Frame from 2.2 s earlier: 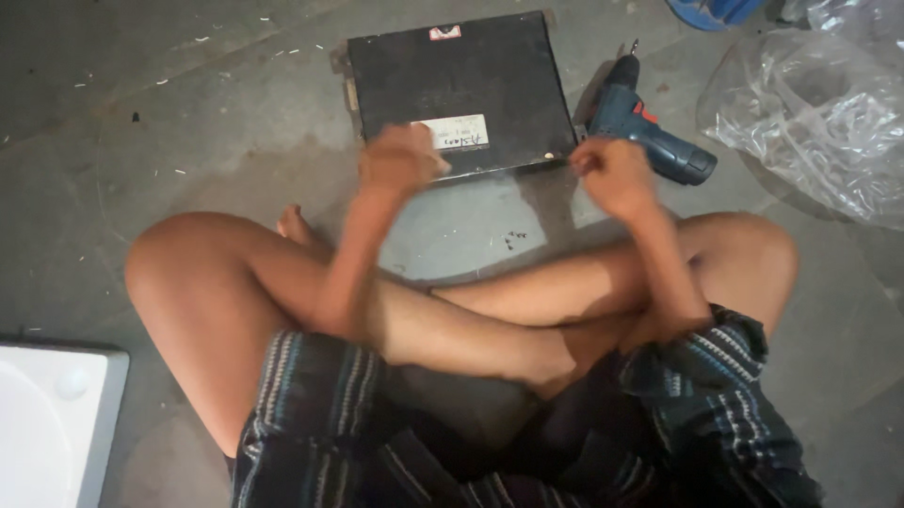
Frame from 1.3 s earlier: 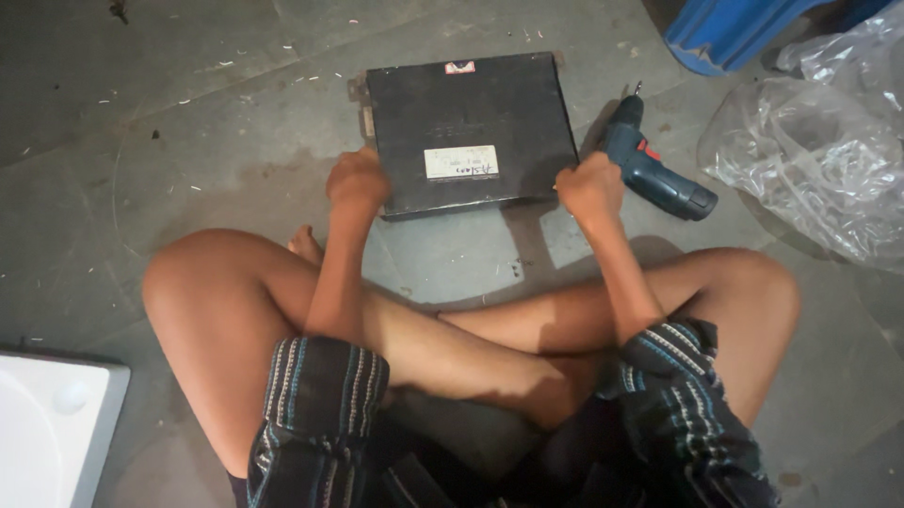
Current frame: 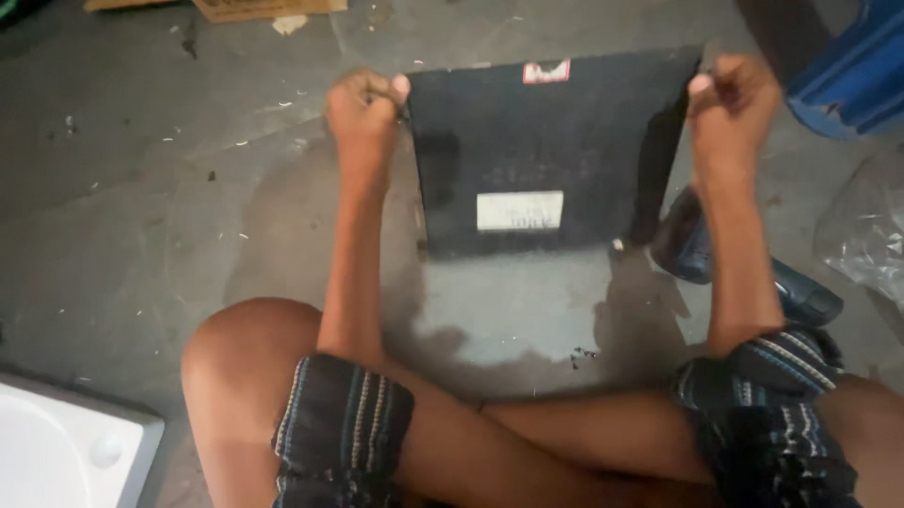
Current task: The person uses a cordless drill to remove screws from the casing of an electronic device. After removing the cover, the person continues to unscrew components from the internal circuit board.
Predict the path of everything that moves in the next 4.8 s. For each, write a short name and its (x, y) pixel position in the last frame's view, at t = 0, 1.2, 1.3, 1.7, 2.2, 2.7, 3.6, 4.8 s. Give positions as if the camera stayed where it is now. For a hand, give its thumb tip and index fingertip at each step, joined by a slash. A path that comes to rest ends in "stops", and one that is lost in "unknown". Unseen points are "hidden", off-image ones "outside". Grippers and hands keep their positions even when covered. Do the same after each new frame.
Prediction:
black amplifier chassis with blue circuit board: (544, 158) (510, 118) (509, 118) (518, 107) (512, 83) (447, 126) (480, 151) (479, 162)
black metal cover plate: (544, 158) (503, 155) (503, 156) (501, 190) (529, 206) (611, 201) (717, 153) (628, 105)
left hand: (399, 89)/(388, 109) (364, 147)/(366, 135) (364, 145)/(366, 134) (369, 134)/(371, 124) (376, 103)/(368, 99) (340, 123)/(351, 135) (381, 195)/(381, 199) (399, 214)/(371, 202)
right hand: (692, 78)/(711, 76) (622, 151)/(589, 172) (603, 160)/(549, 185) (560, 182)/(533, 217) (597, 191)/(585, 220) (688, 169)/(692, 195) (748, 150)/(726, 161) (573, 133)/(583, 162)

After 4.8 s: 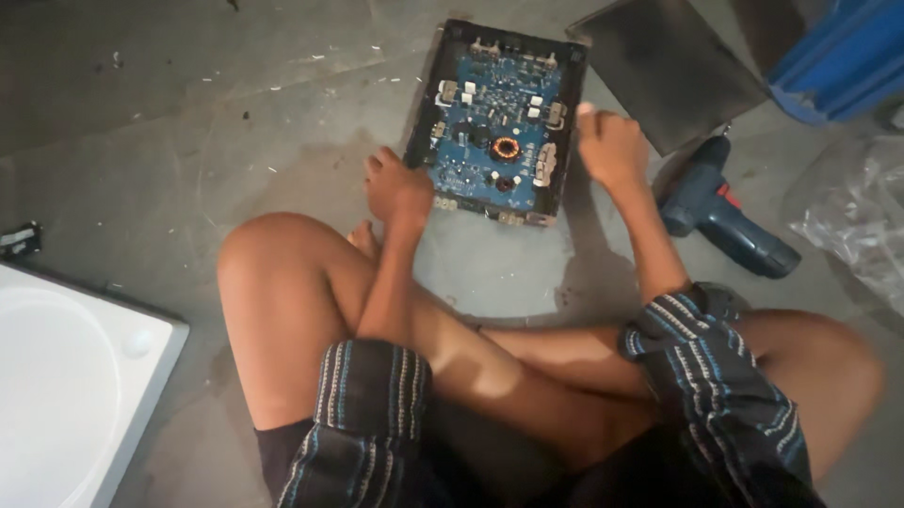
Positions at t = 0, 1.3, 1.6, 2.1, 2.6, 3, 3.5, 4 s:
blue cordless drill: (718, 212) (671, 182) (672, 185) (673, 177) (695, 188) (698, 175) (696, 165) (663, 202)
left hand: (415, 171)/(390, 158) (393, 76)/(373, 75) (421, 100)/(407, 96) (455, 135)/(428, 131) (453, 139)/(429, 127) (453, 141)/(438, 131) (453, 144)/(434, 131) (450, 140)/(430, 135)
right hand: (583, 110)/(590, 139) (673, 241)/(702, 172) (675, 220)/(703, 173) (673, 214)/(714, 163) (687, 198)/(709, 170) (700, 191)/(697, 170) (695, 182)/(702, 162) (638, 241)/(658, 196)

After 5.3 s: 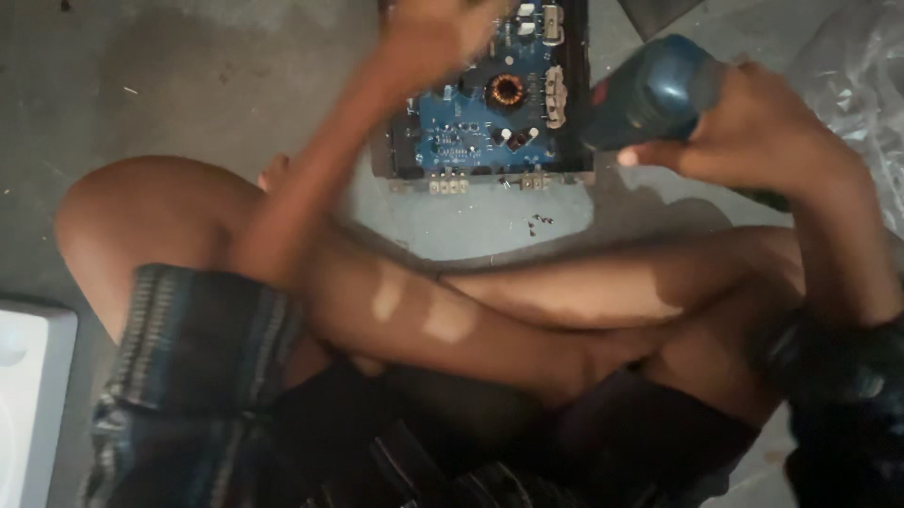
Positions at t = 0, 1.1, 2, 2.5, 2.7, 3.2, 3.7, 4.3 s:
blue cordless drill: (661, 102) (678, 96) (677, 98) (685, 98) (694, 112) (754, 155) (774, 166) (788, 159)
left hand: (555, 4)/(530, 33) (687, 21)/(650, 61) (688, 12)/(660, 50) (576, 53)/(574, 49) (540, 123)/(552, 110) (545, 150)/(545, 137) (554, 45)/(548, 29) (608, 208)/(607, 206)
right hand: (630, 169)/(641, 113) (649, 165)/(656, 135) (637, 167)/(645, 136) (641, 170)/(644, 117) (641, 179)/(643, 126) (693, 183)/(691, 143) (756, 145)/(736, 145) (766, 146)/(747, 149)

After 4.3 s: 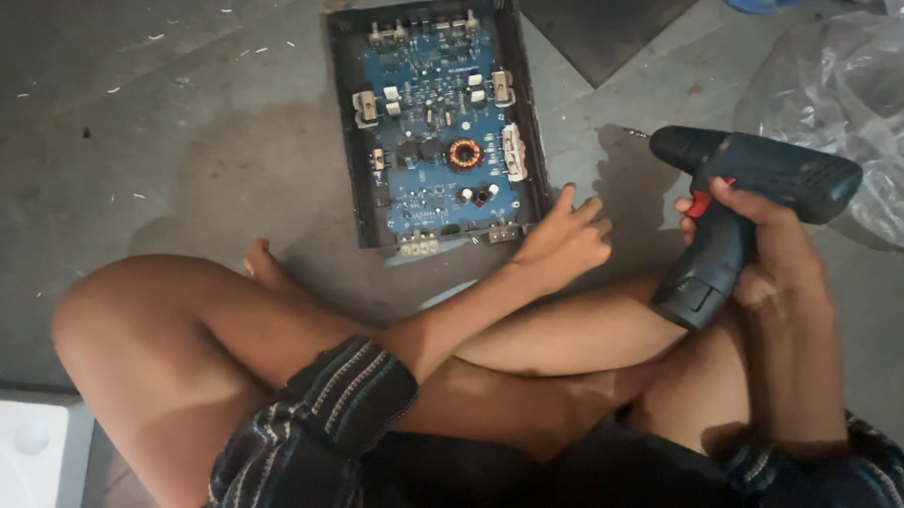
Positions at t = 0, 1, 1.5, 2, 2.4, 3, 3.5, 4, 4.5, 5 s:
blue cordless drill: (744, 195) (503, 176) (469, 167) (467, 157) (396, 125) (369, 121) (363, 126) (363, 124) (360, 126) (400, 120)
left hand: (585, 250)/(584, 248) (362, 77)/(352, 61) (362, 55)/(367, 53) (365, 45)/(366, 48) (355, 15)/(400, 46) (327, 22)/(351, 41) (323, 25)/(346, 32) (316, 38)/(353, 56) (308, 36)/(346, 53) (348, 90)/(351, 84)
right hand: (721, 185)/(706, 187) (471, 198)/(474, 174) (441, 190)/(448, 176) (435, 187)/(438, 156) (408, 189)/(424, 137) (399, 175)/(418, 157) (397, 179)/(422, 163) (399, 176)/(427, 158) (400, 179)/(425, 160) (411, 187)/(410, 166)

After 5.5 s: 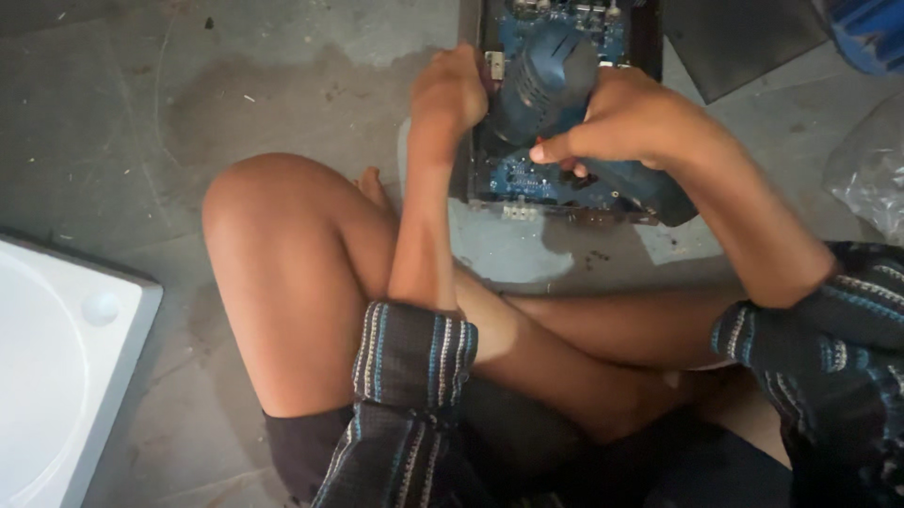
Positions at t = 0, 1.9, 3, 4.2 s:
blue cordless drill: (551, 96) (530, 77) (610, 64) (774, 175)
left hand: (485, 79)/(474, 68) (508, 1)/(518, 10) (474, 0)/(491, 29) (602, 179)/(602, 161)
right hand: (539, 159)/(545, 142) (542, 145)/(548, 127) (617, 133)/(605, 55) (718, 211)/(747, 147)

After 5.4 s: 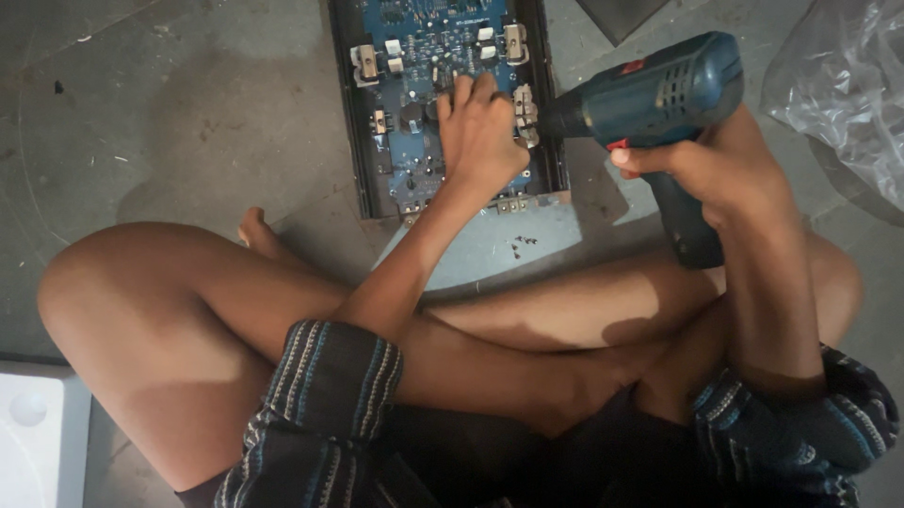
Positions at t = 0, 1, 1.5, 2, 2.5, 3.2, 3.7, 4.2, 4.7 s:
blue cordless drill: (661, 110) (567, 41) (574, 34) (572, 36) (569, 39) (573, 43) (574, 43) (569, 35) (564, 38)
left hand: (504, 146)/(502, 127) (570, 5)/outside (576, 12)/outside (574, 17)/outside (569, 15)/outside (565, 18)/outside (526, 8)/outside (513, 125)/(496, 108) (513, 123)/(495, 99)
right hand: (615, 158)/(623, 113) (588, 94)/(612, 43) (588, 95)/(629, 41) (594, 81)/(631, 41) (584, 94)/(623, 46) (588, 92)/(626, 44) (590, 100)/(617, 48) (582, 91)/(580, 61) (581, 93)/(586, 68)

